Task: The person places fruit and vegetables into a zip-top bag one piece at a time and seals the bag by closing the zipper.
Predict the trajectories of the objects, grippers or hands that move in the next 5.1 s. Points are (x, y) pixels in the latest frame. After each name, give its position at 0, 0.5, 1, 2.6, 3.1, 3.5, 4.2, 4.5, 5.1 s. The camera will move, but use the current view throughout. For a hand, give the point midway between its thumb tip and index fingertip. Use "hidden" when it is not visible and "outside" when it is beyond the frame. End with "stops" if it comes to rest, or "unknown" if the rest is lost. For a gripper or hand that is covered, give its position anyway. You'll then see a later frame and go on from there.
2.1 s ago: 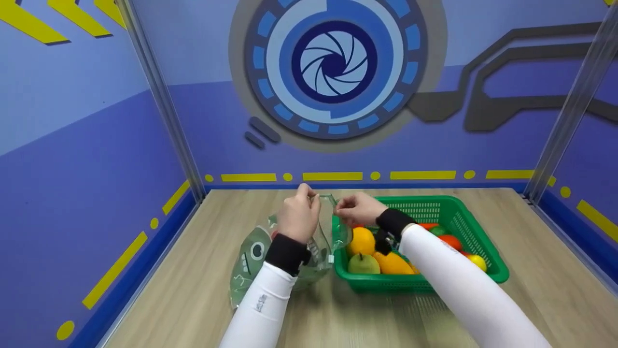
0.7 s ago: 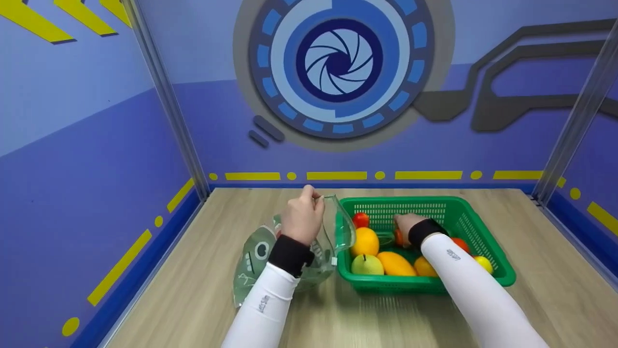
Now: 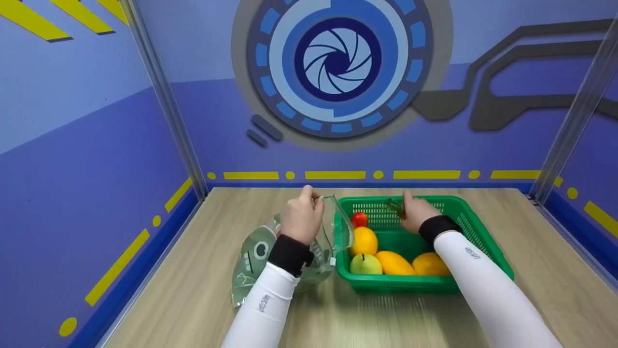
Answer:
orange carrot with green top: (401, 210) (388, 187) (354, 200) hidden hidden hidden hidden hidden hidden
small red and yellow fruit: (359, 220) (359, 220) (359, 220) (359, 220) (359, 220) (359, 220) (359, 218) (360, 220) (367, 203)
right hand: (404, 214) (386, 183) (356, 188) (320, 230) (349, 217) (368, 209) (360, 220) (365, 220) (372, 203)

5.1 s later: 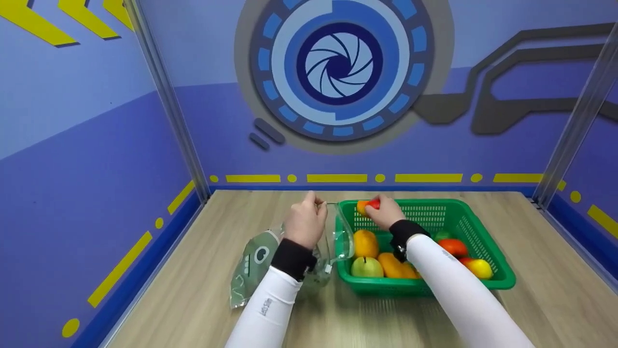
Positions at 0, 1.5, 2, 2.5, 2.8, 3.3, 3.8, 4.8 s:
plump yellow lemon: (365, 244) (365, 244) (365, 244) (365, 244) (365, 244) (365, 244) (359, 241) (367, 212)
right hand: (373, 206) (318, 240) (322, 236) (343, 228) (361, 214) (362, 234) (355, 244) (366, 214)

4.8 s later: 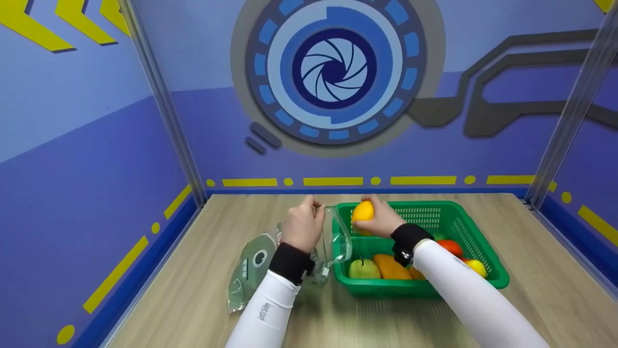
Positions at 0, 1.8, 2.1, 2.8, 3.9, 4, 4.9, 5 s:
long yellow mango: (391, 268) (391, 268) (391, 268) (391, 268) (383, 266) (383, 265) (380, 226) (375, 224)

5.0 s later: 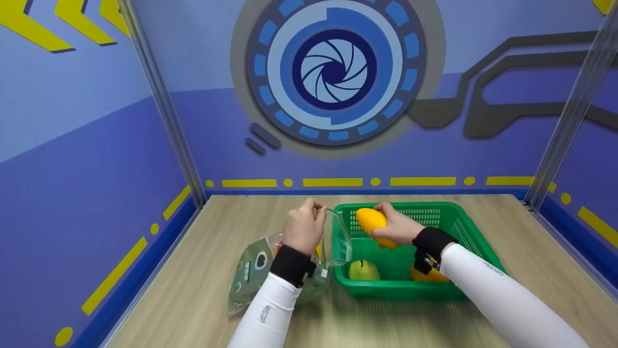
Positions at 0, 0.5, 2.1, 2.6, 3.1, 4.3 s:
long yellow mango: (376, 225) (343, 236) hidden hidden hidden hidden
pale green pear: (363, 272) (363, 272) (363, 272) (363, 272) (363, 272) (369, 251)
right hand: (373, 226) (340, 240) (326, 252) (351, 240) (357, 261) (365, 257)

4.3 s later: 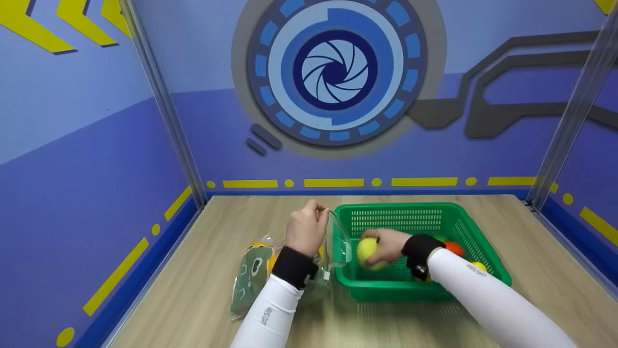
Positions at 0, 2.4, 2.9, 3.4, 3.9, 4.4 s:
pale green pear: (370, 252) (279, 242) stops
right hand: (366, 257) (324, 248) (357, 236) (414, 218) (414, 253) (413, 278)

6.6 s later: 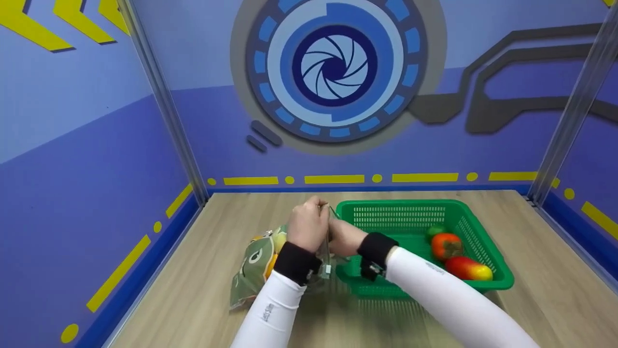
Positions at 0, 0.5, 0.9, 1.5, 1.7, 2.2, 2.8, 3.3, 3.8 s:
clear zip-top bag with green cartoon print: (273, 260) (273, 260) (291, 239) (271, 232) (273, 230) (291, 231) (287, 253) stops
orange-yellow oval fruit: hidden hidden (308, 231) (281, 212) (287, 208) (299, 223) (323, 242) stops
left hand: (330, 208) (326, 205) (284, 180) (239, 180) (237, 169) (280, 176) (325, 202) (327, 206) (322, 207)

